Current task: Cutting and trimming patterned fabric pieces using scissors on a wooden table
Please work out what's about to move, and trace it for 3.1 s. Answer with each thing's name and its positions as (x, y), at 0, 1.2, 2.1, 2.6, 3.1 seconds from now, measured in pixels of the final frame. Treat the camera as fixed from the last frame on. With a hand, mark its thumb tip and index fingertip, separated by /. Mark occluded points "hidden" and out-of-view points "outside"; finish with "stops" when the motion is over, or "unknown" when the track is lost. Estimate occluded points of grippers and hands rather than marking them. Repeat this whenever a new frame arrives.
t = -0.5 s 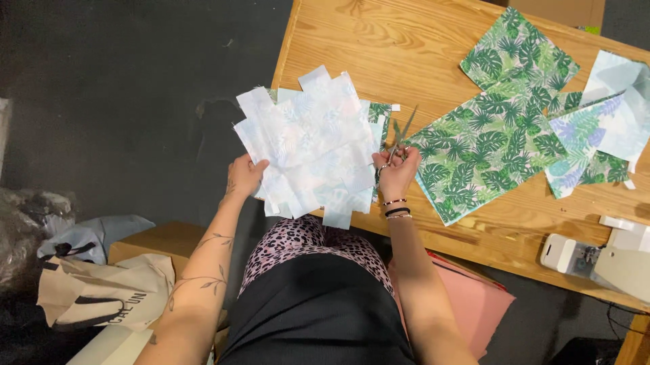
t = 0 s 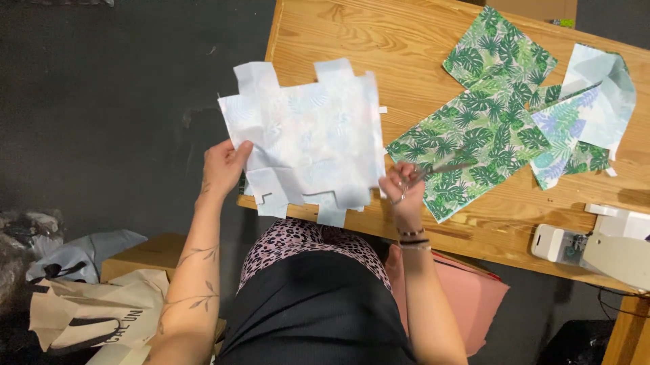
metal scissors: (425, 175) (440, 182) (470, 230) (451, 212) (419, 208)
pale notched fabric piece: (305, 137) (315, 153) stops
large green leaf-print fabric rectangle: (465, 150) (465, 150) (467, 175) (448, 168) (433, 161)
left hand: (250, 145)/(248, 155) (253, 151)/(251, 140) (407, 180)/(401, 172) (376, 150)/(378, 150) (361, 141)/(360, 148)
right hand: (377, 178)/(404, 174) (418, 179)/(416, 186) (448, 224)/(439, 221) (433, 211)/(425, 211) (404, 215)/(409, 232)

